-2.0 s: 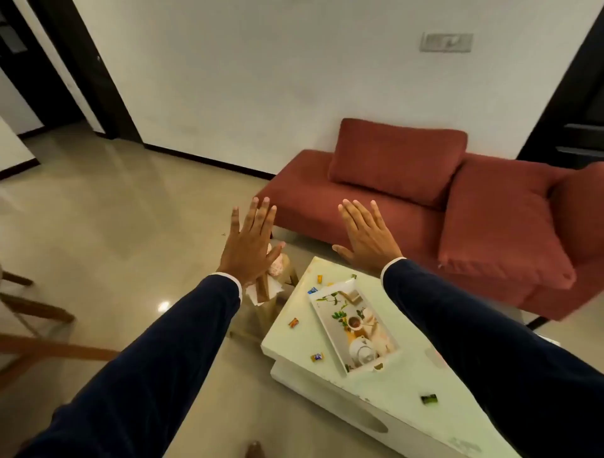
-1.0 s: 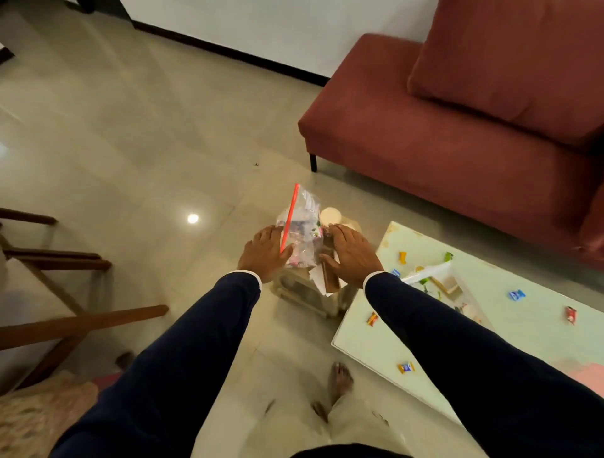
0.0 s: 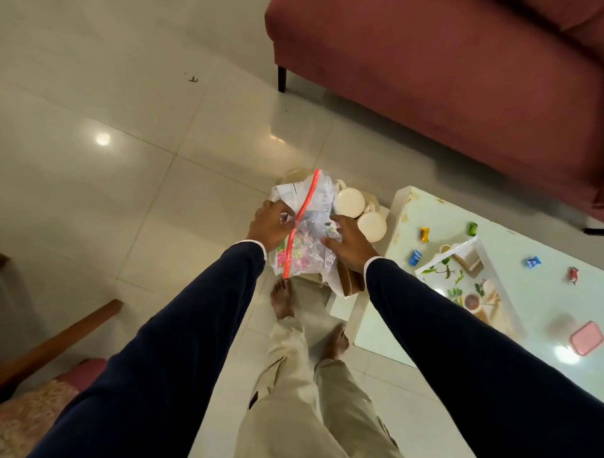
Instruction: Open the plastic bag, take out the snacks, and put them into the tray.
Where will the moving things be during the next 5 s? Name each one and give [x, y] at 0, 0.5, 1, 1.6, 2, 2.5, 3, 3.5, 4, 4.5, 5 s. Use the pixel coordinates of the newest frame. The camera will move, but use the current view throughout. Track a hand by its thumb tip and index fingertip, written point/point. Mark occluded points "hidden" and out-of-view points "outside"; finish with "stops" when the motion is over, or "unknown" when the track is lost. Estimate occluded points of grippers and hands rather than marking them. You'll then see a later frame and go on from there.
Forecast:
clear zip bag with red seal: [304, 225] [308, 230] [305, 267] outside outside outside outside outside outside outside outside
pink snack packet: [286, 257] [290, 258] [278, 296] outside outside outside outside outside outside outside outside
left hand: [294, 222]/[291, 216] [307, 216]/[305, 215] [315, 200]/[318, 203] [589, 378]/[587, 392] outside outside outside outside outside outside outside
right hand: [323, 238]/[331, 218] [320, 239]/[336, 213] [309, 248]/[300, 213] outside outside outside outside outside outside outside outside

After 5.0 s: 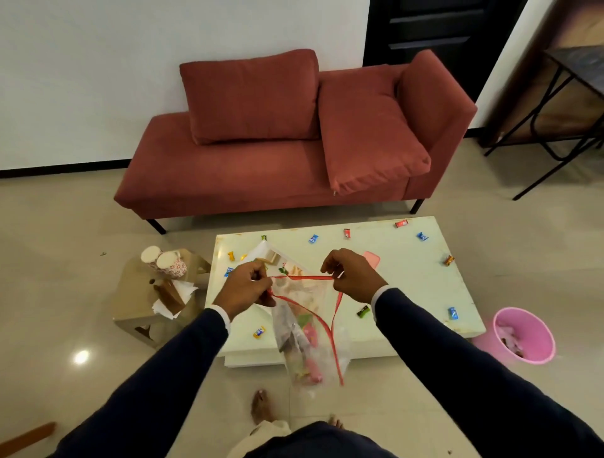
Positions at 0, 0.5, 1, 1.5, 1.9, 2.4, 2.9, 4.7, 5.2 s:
clear zip bag with red seal: [310, 326] [283, 274] [281, 274] [256, 171] [271, 174] [276, 180] [189, 201] [222, 257] [249, 274]
pink snack packet: hidden [276, 287] [279, 283] [237, 190] [230, 161] [235, 155] [243, 163] [220, 264] [220, 264]
black salted peanuts packet: hidden [257, 295] [265, 307] [209, 214] [194, 186] [203, 184] [125, 213] [184, 260] [207, 264]
pink snack packet: [311, 359] [294, 307] [306, 319] [266, 244] [240, 233] [242, 238] [170, 250] [201, 295] [215, 301]
left hand: [267, 282]/[263, 284] [243, 253]/[240, 253] [223, 262]/[231, 263] [219, 243]/[249, 252] [204, 200]/[227, 200] [209, 192]/[222, 191] [136, 223]/[150, 227] [186, 273]/[190, 271] [201, 272]/[206, 274]
right hand: [338, 282]/[326, 273] [309, 257]/[307, 249] [271, 221]/[273, 235] [292, 101]/[258, 114] [313, 138]/[294, 146] [248, 184]/[247, 157] [261, 183]/[264, 178] [253, 238]/[250, 235] unknown

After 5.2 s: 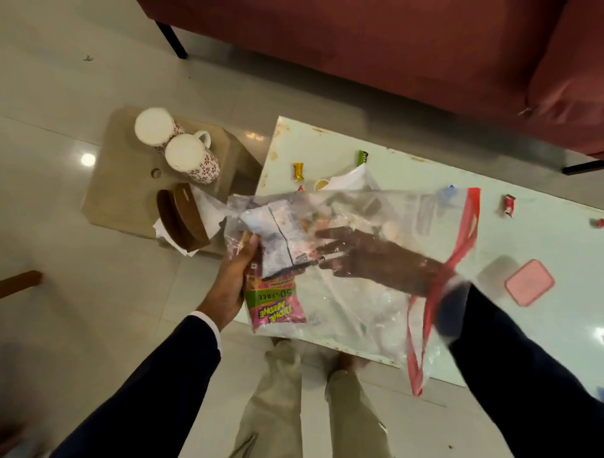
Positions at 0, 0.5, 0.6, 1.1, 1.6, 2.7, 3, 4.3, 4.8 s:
clear zip bag with red seal: [349, 269] [305, 236] [281, 223] [227, 207] [230, 218] [234, 225] [259, 234] [311, 289] [259, 228]
black salted peanuts packet: [280, 238] [327, 240] [342, 229] [365, 206] [345, 179] [345, 187] stops
yellow and maroon snack packet: hidden [243, 231] [222, 227] [161, 221] [166, 222] [169, 225] [189, 231] [277, 249] [363, 225]
pink snack packet: [274, 300] [259, 289] [242, 282] [197, 268] [198, 274] [199, 280] [210, 290] [241, 315] [204, 275]
left hand: [256, 233]/[261, 225] [237, 240]/[235, 227] [212, 234]/[211, 225] [147, 228]/[163, 223] [150, 229]/[169, 223] [149, 232]/[174, 223] [164, 237]/[192, 230] [251, 259]/[254, 254] [171, 231]/[188, 227]

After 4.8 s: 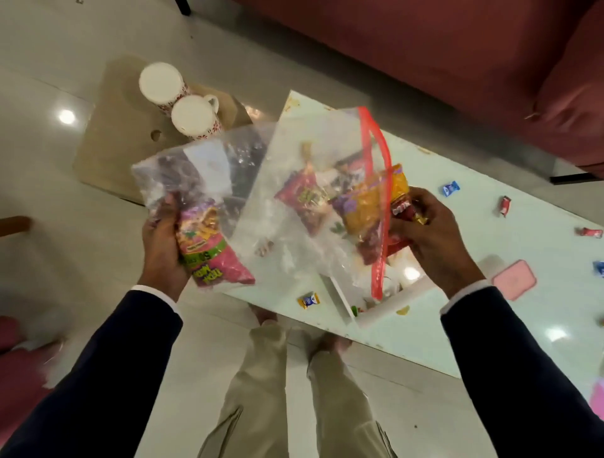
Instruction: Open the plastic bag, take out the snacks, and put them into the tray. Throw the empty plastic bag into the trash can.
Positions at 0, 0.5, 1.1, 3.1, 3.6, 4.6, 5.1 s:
clear zip bag with red seal: [269, 203] [207, 159] [207, 173] [316, 236] [224, 183] [240, 189] [364, 238]
yellow and maroon snack packet: [377, 210] [374, 200] [334, 218] hidden [330, 221] stops
pink snack packet: [210, 246] [176, 223] [180, 225] [310, 239] [390, 203] [366, 199] [366, 199]
left hand: [179, 196]/[195, 195] [113, 187]/[142, 181] [116, 196]/[142, 186] [244, 196]/[256, 189] [160, 172]/[179, 155] [171, 151]/[191, 141] [414, 333]/[368, 227]
right hand: [383, 229]/[390, 201] [381, 200]/[381, 184] [328, 220]/[350, 196] [356, 242]/[359, 238] [399, 222]/[401, 217] [389, 191]/[377, 192] [349, 296]/[342, 244]

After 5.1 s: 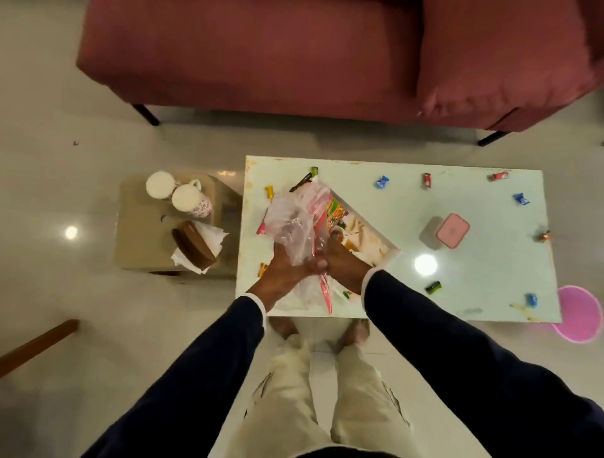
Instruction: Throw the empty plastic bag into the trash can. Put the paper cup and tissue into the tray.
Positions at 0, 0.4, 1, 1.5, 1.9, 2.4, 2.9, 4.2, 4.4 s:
clear zip bag with red seal: [300, 231] [368, 261] outside outside outside outside [585, 304] hidden hidden
left hand: [331, 266]/[303, 225] [350, 279]/[357, 253] outside/[597, 343] outside outside outside [587, 310]/[585, 308] outside outside
right hand: [305, 267]/[294, 240] [407, 297]/[405, 286] outside outside outside outside [581, 310]/[593, 311] outside outside

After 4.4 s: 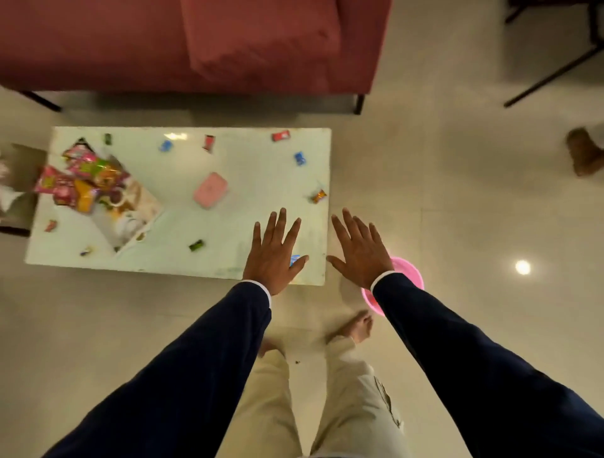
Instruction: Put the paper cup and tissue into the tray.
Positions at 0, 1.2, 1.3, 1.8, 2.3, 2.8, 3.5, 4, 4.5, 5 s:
white cup with red flowers: outside outside outside outside outside outside outside [53, 197] [84, 216] [81, 211]
white cup with red flowers: outside outside outside outside outside outside [36, 167] [101, 190] [104, 186] [100, 183]
left hand: [305, 255]/[295, 219] outside outside outside outside outside outside [55, 213]/[56, 185] [72, 223]/[95, 211] [79, 226]/[91, 199]
right hand: [327, 254]/[337, 215] outside outside outside outside outside [20, 165]/[43, 164] [88, 184]/[117, 182] [86, 183]/[120, 180] [90, 180]/[118, 177]

